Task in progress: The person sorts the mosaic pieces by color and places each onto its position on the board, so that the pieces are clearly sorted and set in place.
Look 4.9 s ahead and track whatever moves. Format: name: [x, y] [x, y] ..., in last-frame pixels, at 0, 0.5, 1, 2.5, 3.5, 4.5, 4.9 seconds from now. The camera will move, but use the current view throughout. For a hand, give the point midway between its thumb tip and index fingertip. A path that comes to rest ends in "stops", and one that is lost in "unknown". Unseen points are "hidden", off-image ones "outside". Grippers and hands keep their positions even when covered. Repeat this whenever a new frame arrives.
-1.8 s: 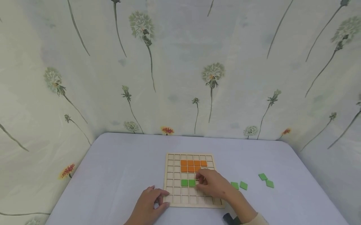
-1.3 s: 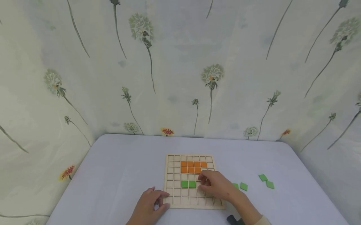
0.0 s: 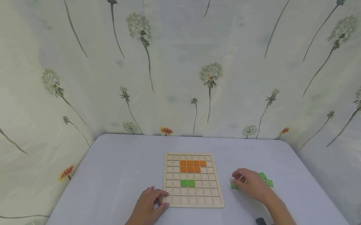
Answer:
green square mosaic tile: [242, 185] [242, 185] [243, 185] [237, 182] [214, 183] [199, 183] [198, 183]
right hand: [237, 177] [248, 179] [248, 182] [244, 179] [221, 181] [206, 181] [206, 181]

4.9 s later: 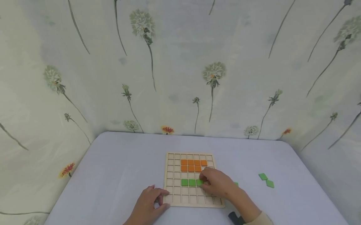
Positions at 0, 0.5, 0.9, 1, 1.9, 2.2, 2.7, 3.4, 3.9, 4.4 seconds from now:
right hand: [207, 180] [206, 180] [209, 178] [211, 178] [234, 173] [241, 175] [241, 182] stops

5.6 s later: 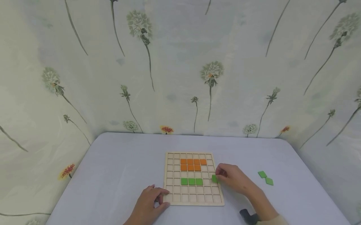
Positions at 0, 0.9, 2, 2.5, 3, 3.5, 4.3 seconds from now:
green square mosaic tile: [215, 179] [203, 183] [200, 189] stops
right hand: [221, 174] [210, 178] [207, 183] [210, 181] [226, 174] [243, 169] [263, 168]

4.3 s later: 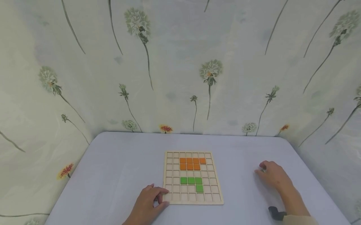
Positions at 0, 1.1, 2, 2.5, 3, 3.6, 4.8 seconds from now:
green square mosaic tile: hidden hidden [260, 175] [249, 171] [229, 171] [201, 178] [192, 188]
right hand: [263, 166] [267, 173] [266, 169] [255, 166] [235, 166] [207, 174] [198, 181]

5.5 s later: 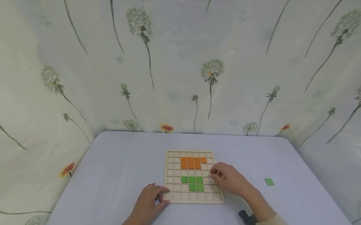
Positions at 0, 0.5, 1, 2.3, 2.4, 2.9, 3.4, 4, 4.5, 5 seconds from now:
green square mosaic tile: [269, 182] hidden hidden [263, 180] [259, 179] [235, 173] [208, 173] [187, 185] stops
right hand: [216, 173] [239, 167] [267, 170] [270, 175] [266, 174] [242, 169] [216, 169] [195, 179] [192, 181] [195, 177]

